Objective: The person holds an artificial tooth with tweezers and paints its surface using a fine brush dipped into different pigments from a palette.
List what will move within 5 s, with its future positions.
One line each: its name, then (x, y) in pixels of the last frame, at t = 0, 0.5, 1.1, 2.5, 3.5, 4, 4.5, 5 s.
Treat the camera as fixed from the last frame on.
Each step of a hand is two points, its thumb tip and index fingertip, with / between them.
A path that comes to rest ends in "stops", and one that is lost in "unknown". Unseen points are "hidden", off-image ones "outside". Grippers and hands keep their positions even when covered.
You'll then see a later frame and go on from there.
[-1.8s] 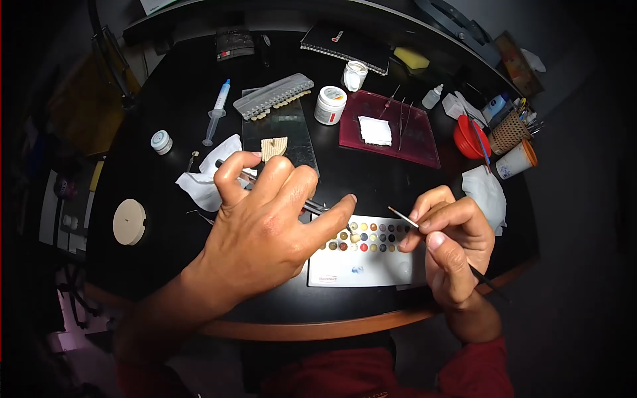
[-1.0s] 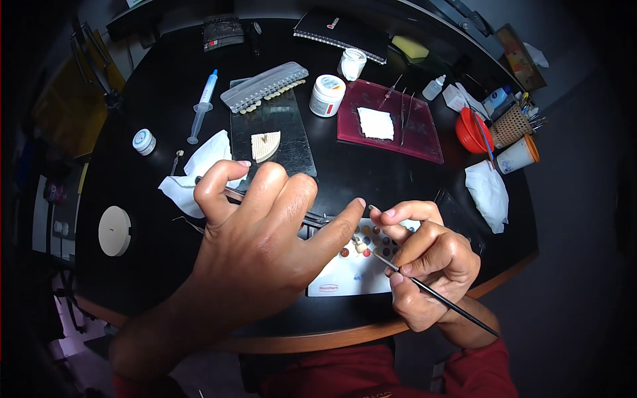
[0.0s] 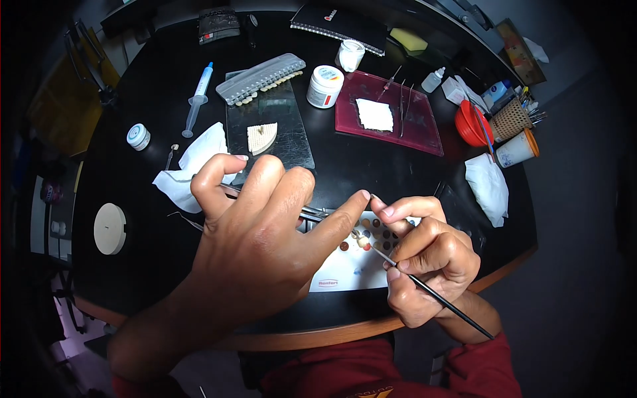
curved metal tweezers: (307, 213) (307, 212) (306, 213) (305, 213) (304, 214) (303, 214) (301, 213) (297, 202)
artificial tooth: (362, 242) (366, 242) (365, 244) (368, 245) (360, 233) (360, 233) (362, 232) (355, 228)
fine black-handled brush: (433, 293) (438, 292) (436, 296) (437, 297) (418, 290) (417, 291) (419, 293) (486, 259)
left hand: (318, 226)/(355, 198) (321, 229)/(359, 201) (321, 232)/(358, 202) (323, 235)/(359, 199) (312, 223)/(328, 192) (308, 222)/(330, 192) (307, 222)/(325, 194) (305, 212)/(318, 190)
right hand: (390, 263)/(409, 267) (394, 263)/(410, 268) (391, 265)/(409, 270) (396, 269)/(415, 275) (378, 263)/(395, 266) (377, 266)/(392, 268) (383, 264)/(398, 270) (483, 213)/(484, 201)

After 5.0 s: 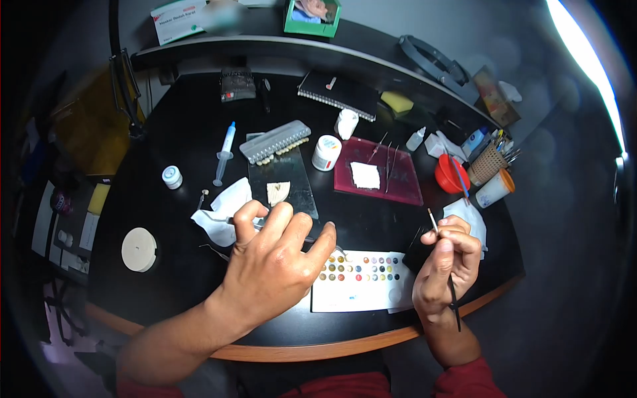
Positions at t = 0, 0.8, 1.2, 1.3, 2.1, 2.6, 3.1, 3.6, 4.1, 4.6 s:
curved metal tweezers: (309, 240) (304, 237) (301, 236) (301, 235) (298, 230) (290, 226) (294, 232) stops
artificial tooth: (349, 258) (350, 257) (349, 255) (349, 255) (348, 252) (341, 248) (343, 251) (340, 254) stops
fine black-handled brush: (448, 274) hidden hidden hidden hidden hidden (522, 215) (440, 310) stops
black swing-arm desk lamp: (121, 70) outside (123, 2) (124, 2) (119, 16) (144, 95) stops
right hand: (442, 241)/(442, 233) (564, 56)/(540, 42) (545, 73)/(523, 58) (556, 92)/(533, 72) (552, 149)/(533, 116) (535, 181)/(521, 147) (518, 249)/(509, 217) (419, 302)/(419, 295) (416, 306)/(416, 302) (416, 307)/(415, 301)

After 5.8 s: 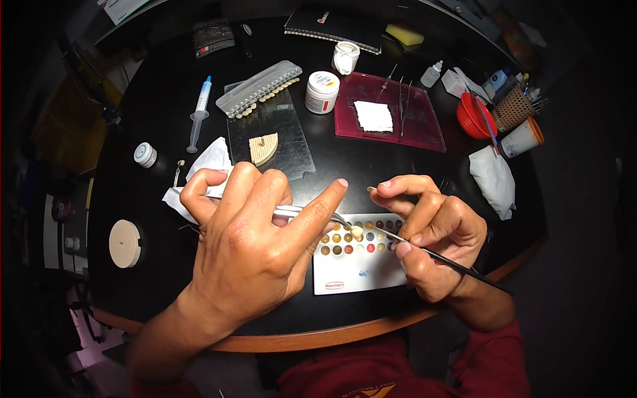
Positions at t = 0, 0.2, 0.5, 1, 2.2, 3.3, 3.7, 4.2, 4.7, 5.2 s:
curved metal tweezers: (285, 211) (291, 218) (299, 224) (302, 229) (303, 231) (290, 217) stops
artificial tooth: (356, 232) (358, 243) (353, 251) (349, 255) (348, 259) (355, 235) stops
fine black-handled brush: (445, 261) (439, 268) (436, 269) (424, 282) (420, 289) (405, 290) (398, 287) (403, 291) stops
left hand: (315, 227)/(338, 187) (320, 234)/(343, 193) (318, 240)/(346, 204) (318, 243)/(339, 210) (319, 242)/(341, 210) (315, 231)/(331, 191) stops
right hand: (396, 241)/(420, 244) (394, 251)/(415, 251) (390, 256)/(411, 257) (388, 267)/(409, 268) (384, 271)/(403, 274) (372, 275)/(393, 276) (369, 271)/(390, 274) (372, 273)/(391, 277) (375, 270)/(395, 275) (376, 269)/(399, 276)

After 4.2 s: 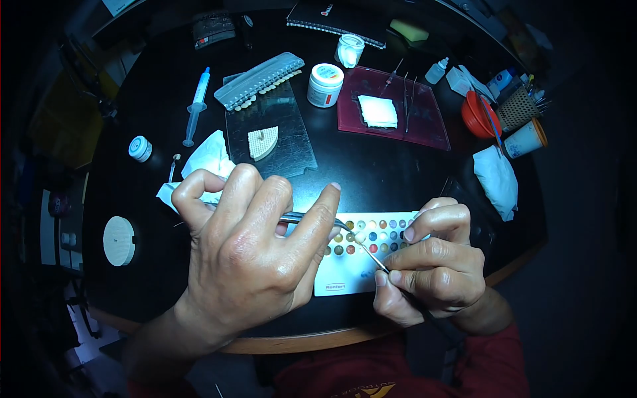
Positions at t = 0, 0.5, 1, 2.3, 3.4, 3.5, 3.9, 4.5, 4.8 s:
fine black-handled brush: (408, 296) (409, 293) (411, 292) (418, 290) (422, 295) (422, 296) (431, 295) (434, 288) (436, 284)
right hand: (376, 276)/(396, 281) (379, 273)/(400, 279) (381, 272)/(405, 280) (385, 270)/(409, 276) (386, 276)/(411, 282) (386, 277)/(414, 284) (400, 275)/(424, 284) (398, 261)/(419, 269) (399, 263)/(421, 267)

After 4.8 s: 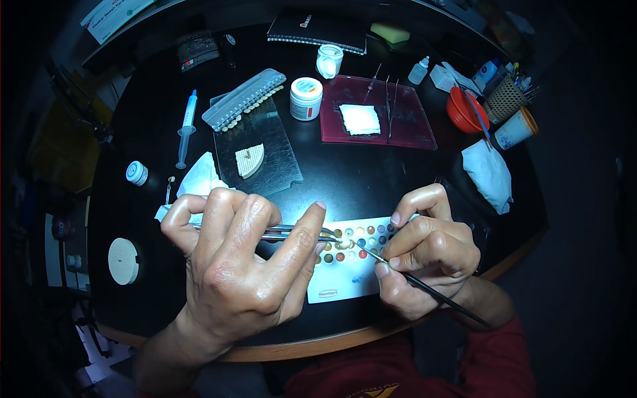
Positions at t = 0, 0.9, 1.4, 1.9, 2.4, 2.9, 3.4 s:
curved metal tweezers: (276, 233) (241, 226) (247, 230) (250, 230) (253, 232) (256, 233) (260, 228)
artificial tooth: (344, 244) (291, 249) (293, 251) (295, 252) (295, 252) (298, 255) (302, 252)
fine black-handled brush: (421, 286) (360, 180) (353, 181) (353, 182) (353, 181) (354, 181) (380, 222)
left hand: (304, 248)/(315, 211) (261, 247)/(256, 214) (265, 249)/(257, 216) (267, 249)/(261, 216) (268, 252)/(265, 216) (269, 253)/(264, 220) (274, 245)/(277, 217)
right hand: (383, 267)/(404, 270) (321, 221)/(326, 222) (316, 224)/(320, 220) (315, 225)/(320, 223) (315, 225)/(320, 221) (317, 223)/(321, 219) (340, 245)/(351, 228)

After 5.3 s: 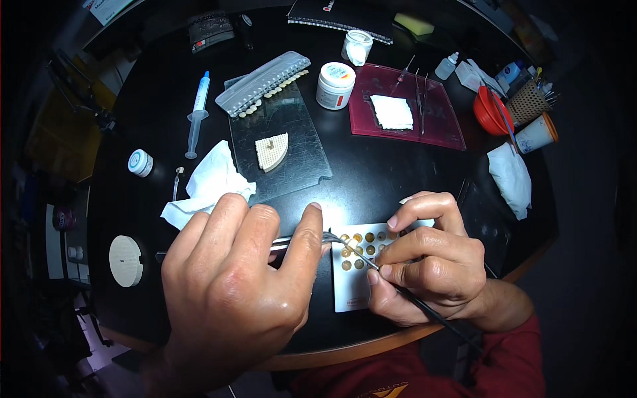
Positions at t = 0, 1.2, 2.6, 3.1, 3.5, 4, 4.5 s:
right hand: (372, 273)/(394, 276) (380, 272)/(406, 284) (377, 274)/(406, 286) (383, 273)/(407, 280) (378, 267)/(399, 271) (373, 271)/(396, 274) (373, 270)/(398, 276)

